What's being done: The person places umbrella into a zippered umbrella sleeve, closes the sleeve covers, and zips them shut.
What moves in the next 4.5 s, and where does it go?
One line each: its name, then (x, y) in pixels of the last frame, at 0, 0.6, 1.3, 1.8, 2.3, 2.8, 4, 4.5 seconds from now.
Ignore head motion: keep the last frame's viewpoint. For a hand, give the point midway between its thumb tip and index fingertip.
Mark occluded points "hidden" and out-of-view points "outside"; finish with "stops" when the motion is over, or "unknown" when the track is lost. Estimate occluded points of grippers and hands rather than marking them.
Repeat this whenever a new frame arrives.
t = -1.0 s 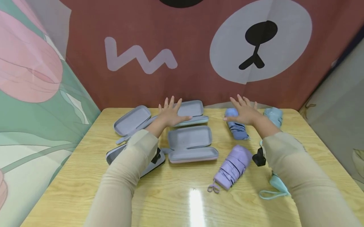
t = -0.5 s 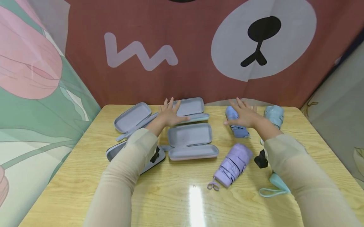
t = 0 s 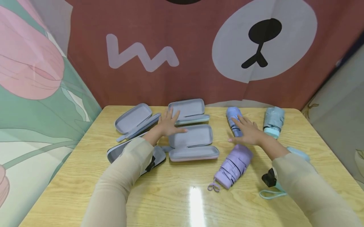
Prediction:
purple folded umbrella: (234, 166) (234, 166) (234, 166) (232, 168) (232, 168) (231, 168) (234, 160) (229, 154)
left hand: (185, 119) (184, 129) (184, 131) (179, 131) (177, 130) (177, 131) (178, 128) (180, 128)
right hand: (231, 127) (233, 145) (236, 158) (240, 162) (240, 161) (241, 161) (247, 156) (242, 151)

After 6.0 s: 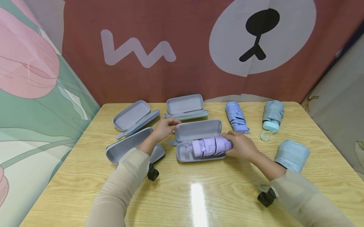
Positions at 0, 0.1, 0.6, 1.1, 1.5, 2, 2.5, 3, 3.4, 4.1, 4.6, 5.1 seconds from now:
purple folded umbrella: (213, 146) (211, 147) (209, 147) (207, 149) (204, 150) (202, 150) (200, 150) stops
right hand: (226, 144) (225, 144) (222, 144) (220, 144) (218, 145) (215, 145) (214, 146) (212, 147) stops

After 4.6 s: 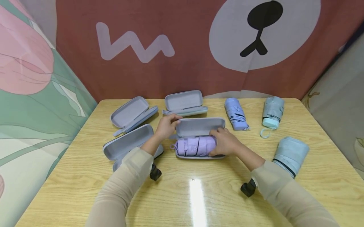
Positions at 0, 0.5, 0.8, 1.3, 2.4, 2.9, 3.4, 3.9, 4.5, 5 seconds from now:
left hand: (183, 119) (184, 120) (184, 120) (184, 119) (180, 129) (180, 131) (180, 133) (181, 134) (181, 132) (181, 136)
right hand: (211, 146) (210, 147) (211, 145) (217, 142) (225, 126) (228, 124) (227, 127) (225, 130) (223, 131) (223, 134)

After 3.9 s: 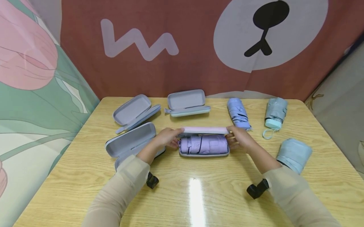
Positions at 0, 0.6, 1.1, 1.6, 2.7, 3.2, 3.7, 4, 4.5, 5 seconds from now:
right hand: (227, 130) (226, 131) (225, 134) (225, 136) (219, 137) (215, 139) (214, 140) (214, 140) (213, 139) (208, 134)

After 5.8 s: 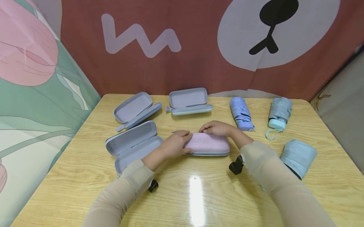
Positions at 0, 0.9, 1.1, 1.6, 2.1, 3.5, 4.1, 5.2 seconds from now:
left hand: (195, 143) (196, 148) (196, 148) (199, 147) (199, 147) (202, 145) (202, 145) (201, 140)
right hand: (203, 131) (198, 132) (200, 132) (202, 133) (205, 133) (218, 134) (225, 135) (229, 137)

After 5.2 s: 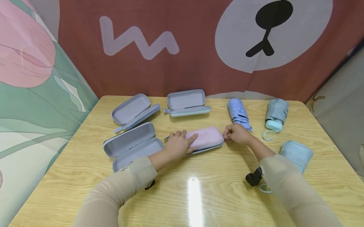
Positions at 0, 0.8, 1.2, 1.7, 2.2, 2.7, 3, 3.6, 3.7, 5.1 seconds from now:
left hand: (199, 142) (199, 141) (200, 142) (198, 144) (196, 149) (199, 152) (199, 152) (201, 152) (202, 153) (207, 151)
right hand: (227, 138) (227, 145) (223, 147) (223, 144) (221, 136) (218, 132) (218, 133) (217, 139) (217, 141) (220, 141)

